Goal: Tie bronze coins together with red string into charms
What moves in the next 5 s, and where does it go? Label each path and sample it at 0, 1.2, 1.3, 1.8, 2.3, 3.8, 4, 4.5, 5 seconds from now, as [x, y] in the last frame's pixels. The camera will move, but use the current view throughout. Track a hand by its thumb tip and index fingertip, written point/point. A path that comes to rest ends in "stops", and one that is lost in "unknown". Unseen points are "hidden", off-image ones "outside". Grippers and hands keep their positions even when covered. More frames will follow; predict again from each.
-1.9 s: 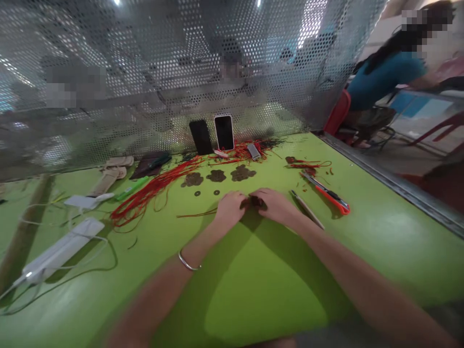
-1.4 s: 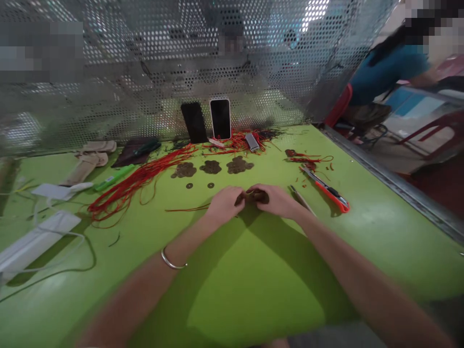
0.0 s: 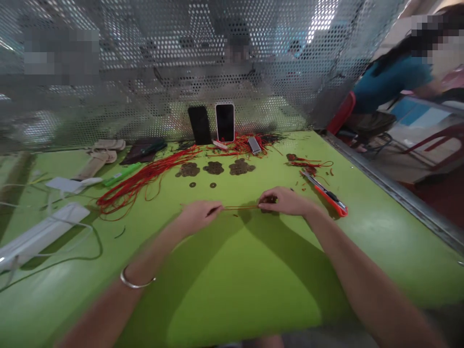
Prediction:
bronze coin charm with red string: [267, 201] [246, 211] [246, 211] [257, 213] stops
small bunch of bronze coins: hidden [177, 195] [178, 199] [178, 205] stops
left hand: [223, 209]/[216, 219] [174, 202]/[181, 197] [173, 207]/[181, 202] [173, 208]/[181, 203] [167, 209]/[181, 208] [166, 213]/[178, 206] [166, 214]/[177, 206] [164, 214]/[174, 209] [167, 216]/[180, 205]
right hand: [259, 206]/[259, 208] [241, 215]/[241, 216] [241, 215]/[240, 216] [279, 189]/[279, 175] [198, 186]/[192, 180] [192, 187]/[187, 178] [188, 190]/[182, 182] [184, 194]/[175, 195] [192, 187]/[188, 179]

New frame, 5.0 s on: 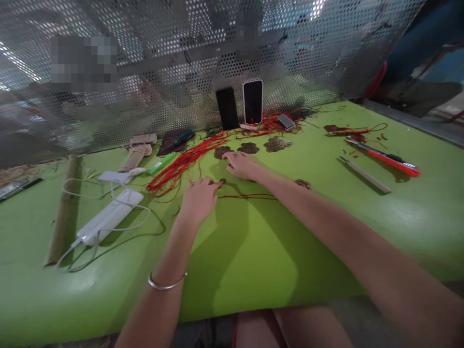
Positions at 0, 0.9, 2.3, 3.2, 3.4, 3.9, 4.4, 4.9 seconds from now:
small bunch of bronze coins: [221, 182] [217, 184] [218, 187] [216, 186] stops
left hand: [213, 192]/[222, 183] [210, 191]/[215, 183] [211, 191]/[218, 189] [214, 189]/[215, 185] stops
right hand: [229, 166]/[223, 159] [225, 170]/[217, 174] [223, 170]/[216, 173] [224, 178]/[219, 180] [225, 177]/[219, 181] [224, 179]/[219, 184] [223, 181]/[218, 185] [225, 177]/[220, 182]

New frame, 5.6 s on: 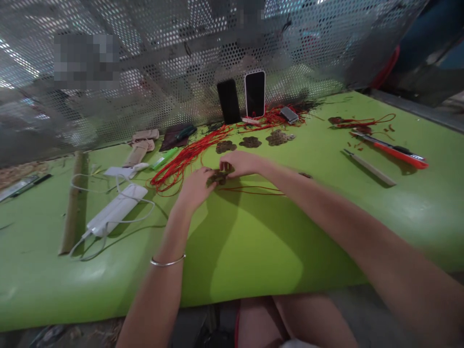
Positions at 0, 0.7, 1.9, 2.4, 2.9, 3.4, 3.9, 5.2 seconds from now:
left hand: [216, 182]/[218, 174] [221, 182]/[222, 177] [214, 175]/[214, 169] [207, 168]/[206, 167] [209, 173]/[208, 172] [210, 175]/[206, 176] [209, 181]/[205, 180] [211, 182]/[207, 178]
right hand: [229, 177]/[224, 172] [228, 176]/[220, 172] [223, 173]/[215, 169] [257, 112]/[251, 98] [259, 116]/[256, 104] [264, 110]/[260, 105] stops

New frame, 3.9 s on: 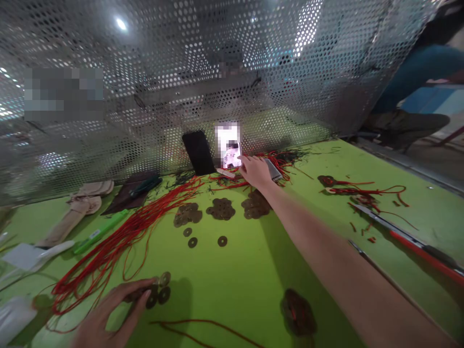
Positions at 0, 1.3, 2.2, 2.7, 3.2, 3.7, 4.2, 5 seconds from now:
small bunch of bronze coins: [158, 290] [161, 290] [165, 290] [164, 288] [165, 294] [167, 291] [169, 285] [171, 281]
left hand: [150, 295]/[149, 283] [154, 295]/[154, 280] [158, 299]/[164, 284] [158, 302]/[163, 282] [159, 298]/[164, 276] [165, 293]/[169, 274] [159, 291]/[162, 268] [161, 293]/[165, 272]
right hand: [243, 165]/[239, 159] [244, 167]/[239, 160] [244, 173]/[240, 165] [214, 243]/[202, 233] [179, 329]/[170, 298] [177, 330]/[172, 299] [230, 235]/[222, 213] [241, 230]/[232, 210]

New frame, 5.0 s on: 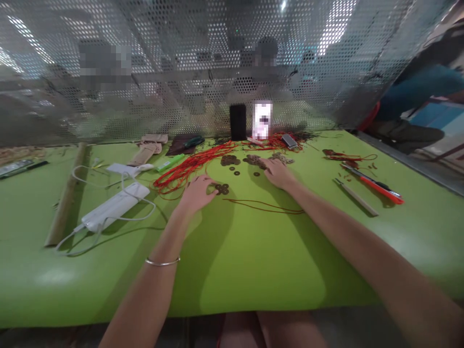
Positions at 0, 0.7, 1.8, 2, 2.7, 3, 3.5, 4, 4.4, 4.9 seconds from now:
small bunch of bronze coins: [262, 164] [268, 167] [274, 176] [272, 186] [265, 192] [261, 191] [257, 188] [252, 186] [249, 186] [248, 186]
left hand: [218, 191]/[216, 185] [217, 190]/[216, 184] [217, 189]/[216, 184] [226, 190]/[228, 185] [251, 200]/[251, 190] [244, 193]/[243, 184] [247, 195]/[247, 185] [253, 201]/[252, 192] [249, 197]/[247, 189] [248, 197]/[246, 189]
right hand: [266, 169]/[260, 158] [275, 165]/[263, 159] [280, 171]/[267, 170] [277, 182]/[264, 180] [276, 195]/[261, 197] [268, 194]/[254, 189] [269, 191]/[257, 184] [267, 194]/[255, 189] [264, 197]/[251, 188] [261, 199]/[249, 188]

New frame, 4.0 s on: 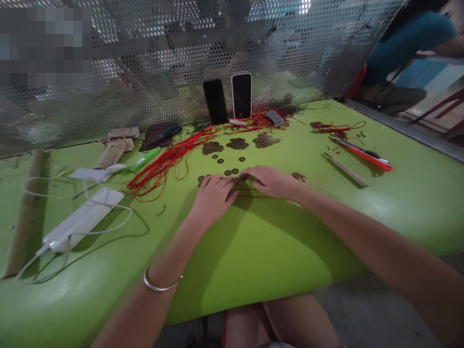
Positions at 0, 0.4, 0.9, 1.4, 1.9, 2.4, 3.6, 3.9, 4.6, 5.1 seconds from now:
small stack of bronze coins: hidden hidden hidden hidden hidden hidden hidden [267, 143] [272, 157] [255, 165]
left hand: [239, 191]/[238, 181] [234, 188]/[232, 179] [233, 187]/[232, 178] [234, 189]/[231, 177] [236, 190]/[233, 177] [219, 179]/[217, 173] [231, 188]/[232, 176] [237, 193]/[239, 179] stops
right hand: [253, 181]/[241, 177] [250, 185]/[236, 177] [248, 187]/[235, 177] [255, 157]/[246, 146] [242, 147]/[234, 147] [237, 148]/[232, 148] [265, 158]/[256, 148] [272, 153]/[263, 144] [282, 150]/[271, 155] [269, 165]/[255, 164]

